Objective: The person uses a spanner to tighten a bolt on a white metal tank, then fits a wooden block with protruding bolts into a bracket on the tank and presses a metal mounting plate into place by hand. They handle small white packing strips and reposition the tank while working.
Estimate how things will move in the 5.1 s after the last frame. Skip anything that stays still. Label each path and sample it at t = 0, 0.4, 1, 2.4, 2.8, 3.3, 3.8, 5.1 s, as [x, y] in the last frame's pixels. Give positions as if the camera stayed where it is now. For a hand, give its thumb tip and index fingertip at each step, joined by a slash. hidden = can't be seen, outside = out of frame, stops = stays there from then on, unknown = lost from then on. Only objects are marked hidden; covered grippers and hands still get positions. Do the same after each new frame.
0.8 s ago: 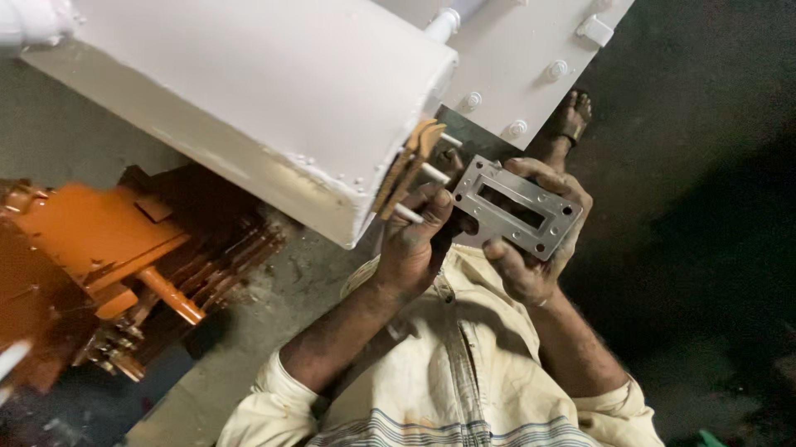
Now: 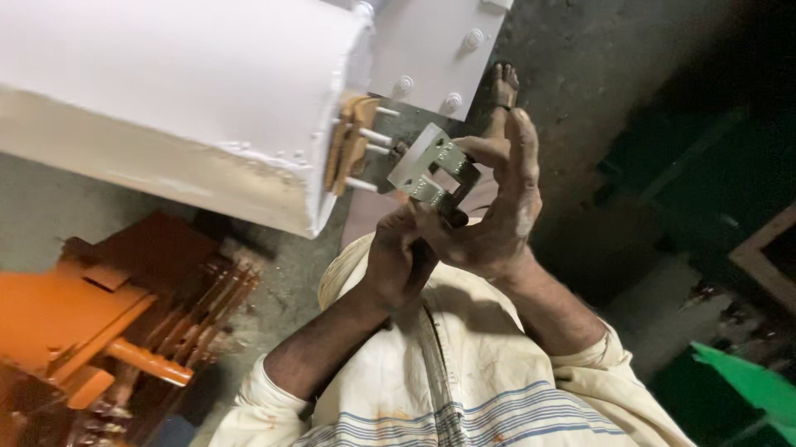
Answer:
slotted metal mounting plate: [435, 173] [424, 178] [458, 144] [466, 146] [456, 145] [358, 161] stops
left hand: [410, 217]/[450, 220] [415, 215]/[439, 207] [402, 165]/[403, 146] [432, 180]/[436, 174] [438, 175]/[447, 177] [456, 191]/[458, 182] [424, 189]/[450, 171] [410, 257]/[427, 241]
right hand: [421, 188]/[521, 107] [420, 201]/[515, 126] [410, 176]/[455, 111] [445, 157]/[448, 87] [420, 181]/[439, 88] [703, 104]/outside [634, 126]/outside [525, 95]/outside

